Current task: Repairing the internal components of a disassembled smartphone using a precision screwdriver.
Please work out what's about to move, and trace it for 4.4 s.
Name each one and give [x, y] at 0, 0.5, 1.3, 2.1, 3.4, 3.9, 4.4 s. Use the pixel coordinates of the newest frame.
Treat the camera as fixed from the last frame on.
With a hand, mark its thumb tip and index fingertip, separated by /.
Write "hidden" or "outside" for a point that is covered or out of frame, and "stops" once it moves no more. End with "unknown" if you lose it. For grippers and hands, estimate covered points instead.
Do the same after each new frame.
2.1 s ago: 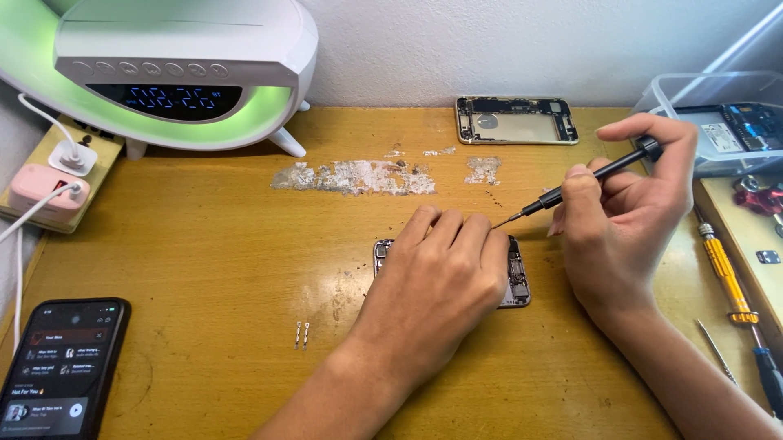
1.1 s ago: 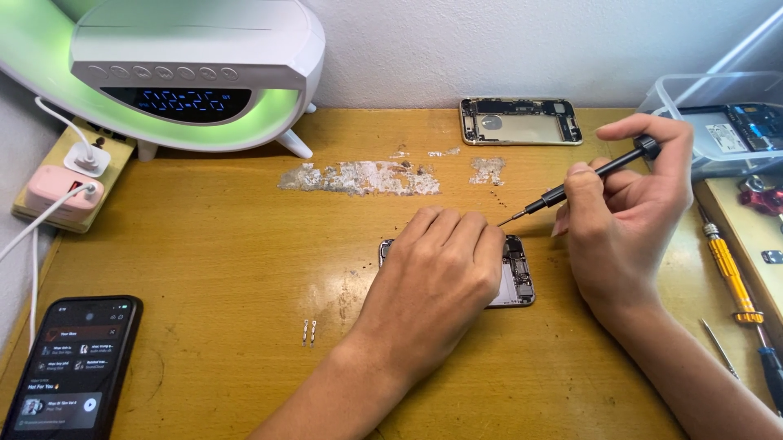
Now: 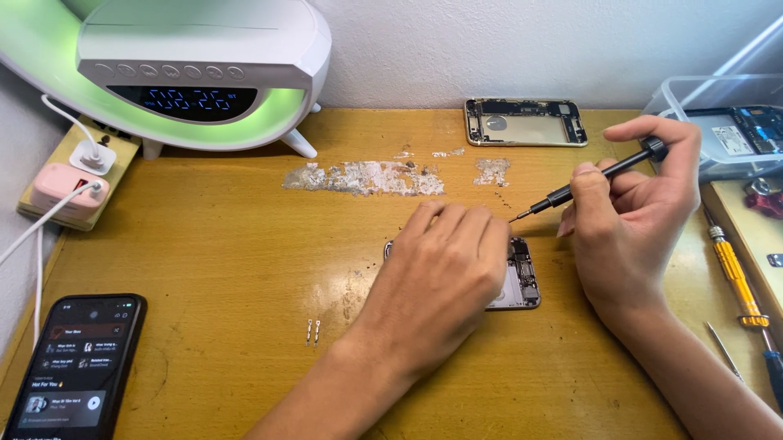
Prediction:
black precision screwdriver: [590, 182] [583, 183] [580, 158] [577, 162] [559, 188] [553, 200] [569, 191]
left hand: [481, 246]/[487, 255] [434, 214]/[416, 210] [418, 213]/[407, 219] [423, 199]/[405, 211] [461, 229]/[457, 226] [464, 234]/[455, 232] [485, 244]/[479, 237]
right hand: [584, 166]/[618, 143] [580, 164]/[614, 145] [582, 140]/[621, 141] [580, 142]/[623, 144] [557, 175]/[601, 163] [526, 190]/[580, 151] [535, 182]/[614, 127]

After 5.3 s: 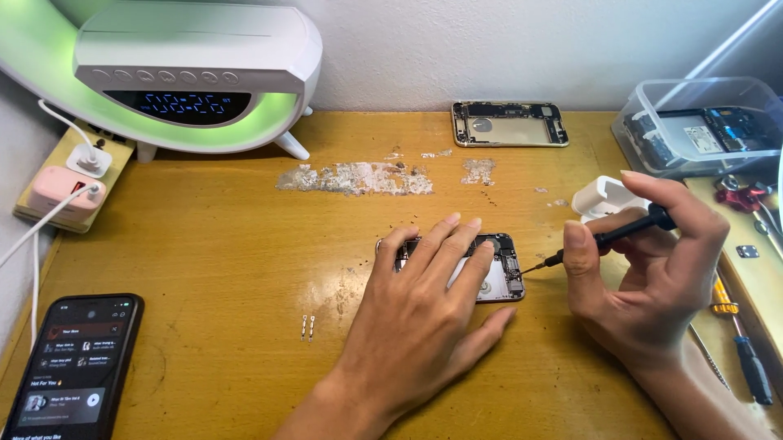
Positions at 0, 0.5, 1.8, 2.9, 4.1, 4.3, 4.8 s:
black precision screwdriver: [598, 241] [593, 238] [580, 263] [574, 249] [581, 231] stops
left hand: [513, 313]/[488, 247] [511, 312]/[487, 258] [505, 320]/[484, 263] [495, 307]/[483, 258] [494, 284]/[488, 243] [494, 285]/[489, 245] [497, 292]/[492, 246]
right hand: [572, 224]/[635, 184] [571, 220]/[630, 177] [557, 247]/[606, 223] [555, 235]/[595, 213] [547, 235]/[578, 195] [541, 227]/[584, 200] [561, 245]/[587, 198]

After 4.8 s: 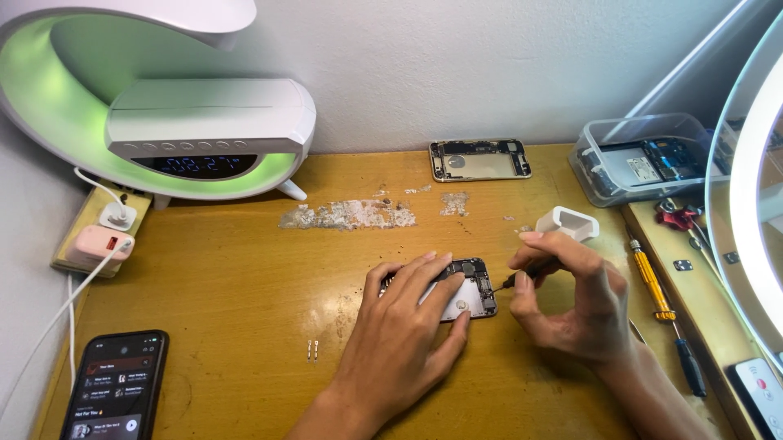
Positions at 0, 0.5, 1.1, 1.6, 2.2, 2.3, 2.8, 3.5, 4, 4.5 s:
black precision screwdriver: [536, 268] [537, 272] [535, 222] [511, 203] [508, 205] [508, 204] [511, 205] [518, 201] stops
left hand: [468, 319]/[463, 280] [467, 317]/[462, 281] [468, 315]/[465, 277] [465, 314]/[463, 275] [467, 316]/[464, 275] [466, 315]/[462, 275] [466, 309]/[464, 273] [471, 223]/[456, 205] [470, 219]/[461, 212] [469, 214]/[462, 215]
right hand: [519, 276]/[532, 242] [505, 268]/[533, 242] [511, 220]/[567, 179] [491, 203]/[527, 171] [488, 204]/[522, 170] [489, 204]/[524, 170] [493, 206]/[528, 173] [498, 201]/[537, 169] stops

